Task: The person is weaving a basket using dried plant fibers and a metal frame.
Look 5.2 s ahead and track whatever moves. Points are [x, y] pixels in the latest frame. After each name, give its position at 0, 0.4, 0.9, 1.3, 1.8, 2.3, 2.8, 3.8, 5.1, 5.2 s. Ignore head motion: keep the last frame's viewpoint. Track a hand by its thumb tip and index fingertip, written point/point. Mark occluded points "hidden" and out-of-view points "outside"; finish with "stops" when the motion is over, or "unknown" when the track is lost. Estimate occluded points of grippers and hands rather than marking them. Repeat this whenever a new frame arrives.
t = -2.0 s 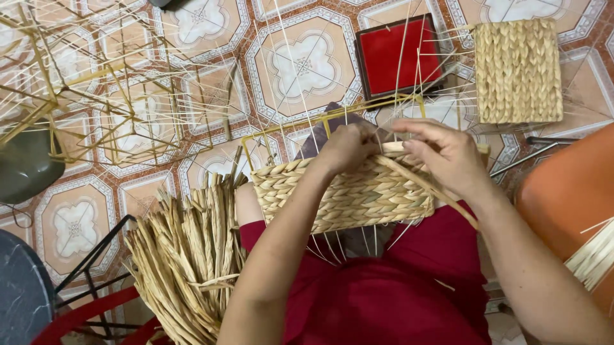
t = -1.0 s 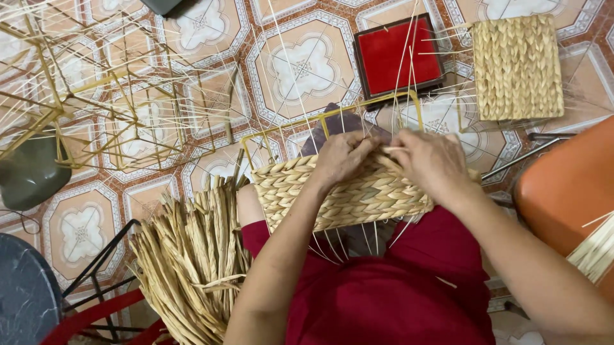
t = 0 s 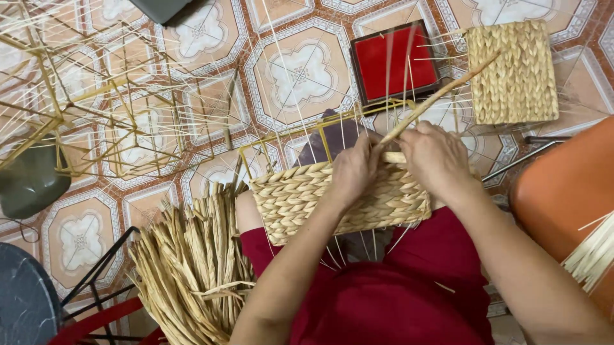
dried fiber weaving strand: [395, 157] [406, 166] [429, 169] [422, 154] [443, 115] [505, 92] [424, 148] [430, 143] [428, 161] [427, 159]
left hand: [381, 145]/[374, 146] [383, 140]/[380, 142] [382, 137]/[383, 135] [394, 151]/[398, 137] [388, 141]/[387, 140] [393, 144]/[389, 151] [391, 130]/[392, 123] [395, 136]/[389, 136] [402, 134]/[401, 132] [402, 135]/[402, 133]
right hand: [397, 144]/[398, 142] [401, 134]/[395, 134] [424, 146]/[434, 141] [422, 164]/[426, 156] [403, 130]/[399, 122] [437, 126]/[426, 110] [442, 153]/[442, 153] [451, 107]/[452, 101] [414, 124]/[405, 113] [411, 125]/[401, 116]

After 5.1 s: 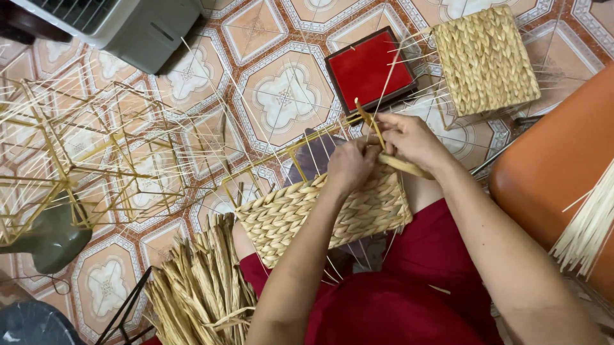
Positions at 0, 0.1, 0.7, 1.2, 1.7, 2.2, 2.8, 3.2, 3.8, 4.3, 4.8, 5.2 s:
partly woven basket on metal frame: [319, 203] [319, 202] [318, 201] [318, 201] [317, 201] [320, 200] [318, 200] [317, 200] [317, 198] [317, 197] [319, 187] [324, 190]
dried fiber weaving strand: [405, 167] [404, 165] [406, 163] [400, 138] [459, 114] [388, 133] [394, 134] [386, 129] [378, 138] [367, 102] [320, 170] [324, 179]
left hand: [374, 145]/[375, 142] [374, 146]/[375, 143] [383, 149]/[374, 134] [374, 138]/[373, 136] [375, 145]/[373, 138] [376, 144]/[374, 139] [374, 142]/[368, 140] [367, 142]/[368, 136] [360, 131]/[348, 127] [373, 136]/[362, 129] [285, 199]/[278, 199] [248, 267]/[239, 255]
right hand: [385, 133]/[375, 124] [383, 134]/[372, 127] [397, 132]/[392, 124] [392, 140]/[391, 138] [386, 140]/[387, 137] [385, 134]/[380, 127] [391, 137]/[392, 139] [380, 133]/[382, 123] [376, 145]/[372, 126] [377, 139]/[378, 122] [381, 135]/[381, 114] [383, 133]/[382, 111]

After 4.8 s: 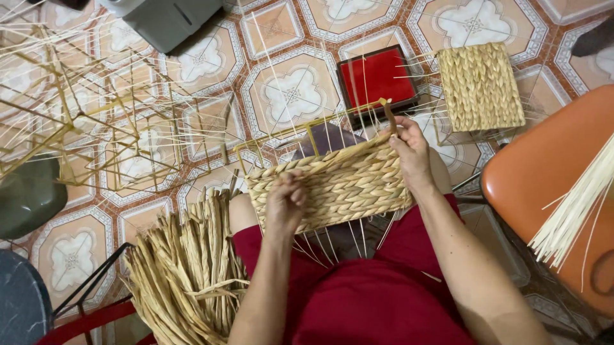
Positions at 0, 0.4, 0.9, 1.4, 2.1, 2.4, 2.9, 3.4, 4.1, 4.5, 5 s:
partly woven basket on metal frame: [326, 178] [330, 183] [336, 175] [335, 178] [339, 190] [334, 188] [323, 182] stops
dried fiber weaving strand: [331, 161] [332, 173] [346, 167] [350, 166] [362, 182] [357, 176] [388, 142] [381, 129] [369, 174] [368, 152] [356, 130]
left hand: [294, 184]/[288, 182] [244, 250]/[236, 237] [234, 196]/[229, 196] [255, 161]/[245, 152] [262, 188]/[254, 179] [258, 180]/[231, 176] [379, 143]/[376, 134] [384, 137]/[381, 132] [369, 150]/[363, 135] [358, 160]/[362, 141] [369, 155]/[363, 135]
right hand: [390, 138]/[393, 119] [392, 136]/[394, 116] [405, 138]/[407, 119] [405, 141]/[408, 123] [411, 143]/[413, 127] [411, 144]/[414, 124] [418, 139]/[417, 125] [396, 129]/[391, 119] [385, 131]/[381, 128] [394, 126]/[388, 122] [378, 131]/[375, 128]

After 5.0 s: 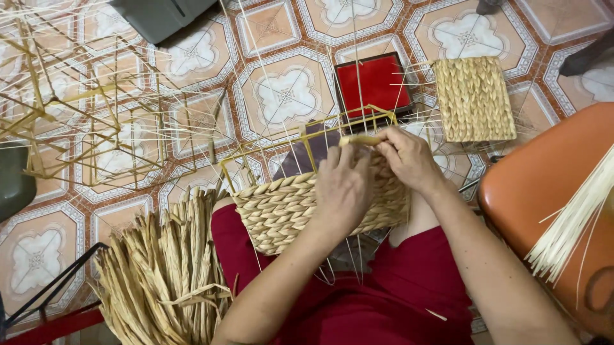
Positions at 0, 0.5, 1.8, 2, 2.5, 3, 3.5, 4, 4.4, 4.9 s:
dried fiber weaving strand: [360, 141] [346, 123] [324, 170] [310, 164] [333, 169] [280, 206] [282, 204] [337, 178] [335, 180] [327, 185]
left hand: [374, 169]/[370, 148] [373, 135]/[369, 127] [347, 165]/[345, 164] [370, 165]/[357, 162] [320, 175]/[311, 170] [355, 164]/[350, 159] [353, 149]/[352, 142] [344, 158]/[334, 158] stops
right hand: [380, 143]/[377, 139] [387, 139]/[382, 135] [369, 151]/[367, 148] [370, 150]/[366, 147] [374, 139]/[373, 137] [369, 156]/[363, 144] [368, 151]/[362, 145] [358, 157]/[354, 151] [409, 163]/[403, 151] [457, 223]/[460, 216]

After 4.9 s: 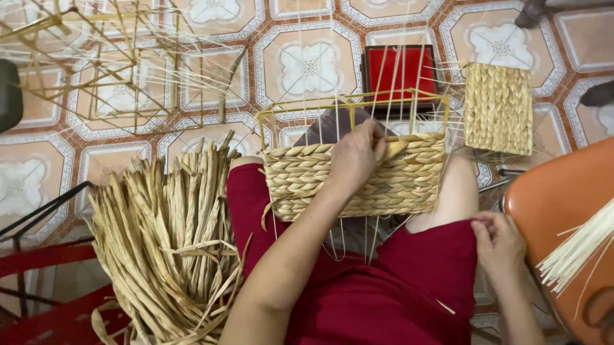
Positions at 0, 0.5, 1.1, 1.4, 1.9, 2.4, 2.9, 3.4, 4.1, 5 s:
partly woven basket on metal frame: [353, 167] [344, 166] [351, 173] [354, 171] [350, 171] [370, 166] [370, 166] [360, 163] stops
dried fiber weaving strand: [391, 149] [311, 189] [334, 185] [339, 179] [337, 178] [363, 170] [363, 170] [412, 144] [406, 151] [405, 139]
long dried fiber strand: hidden hidden hidden hidden [169, 183] [310, 194] [322, 169] [301, 182] [298, 170] [290, 186]
left hand: [384, 138]/[377, 133] [374, 134]/[368, 131] [164, 197]/[162, 197] [160, 218]/[151, 223] [167, 208]/[171, 201] [281, 216]/[285, 205] [223, 179]/[223, 166] [392, 153]/[396, 138] [407, 144]/[406, 130] [376, 142]/[377, 132]
right hand: [474, 219]/[478, 214] [467, 141]/[463, 135] [419, 150]/[418, 135] [422, 151]/[419, 139] [419, 148]/[417, 137] [342, 177]/[337, 168] [401, 159]/[399, 155] [415, 136]/[414, 121] [419, 149]/[421, 147] [421, 117]/[418, 119]

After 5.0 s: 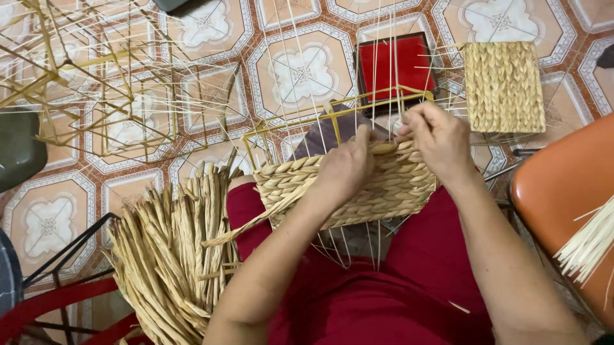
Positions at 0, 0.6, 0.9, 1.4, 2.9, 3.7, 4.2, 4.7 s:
dried fiber weaving strand: [382, 149] [337, 118] [349, 107] [338, 185] [350, 145] [347, 159] [345, 168] [357, 154]
long dried fiber strand: [283, 204] [279, 209] [280, 220] [288, 227] [261, 175] [259, 170] [262, 202] [266, 196]
left hand: [362, 149]/[362, 139] [370, 144]/[369, 133] [374, 120]/[376, 123] [374, 173]/[367, 135] [341, 155]/[338, 144] [345, 120]/[355, 130] [328, 158]/[312, 132] [339, 166]/[335, 150]
right hand: [403, 119]/[401, 121] [381, 134]/[381, 129] [384, 129]/[379, 128] [373, 137]/[369, 141] [360, 150]/[360, 139] [373, 133]/[366, 134] [365, 141]/[359, 134] [377, 125]/[372, 123]

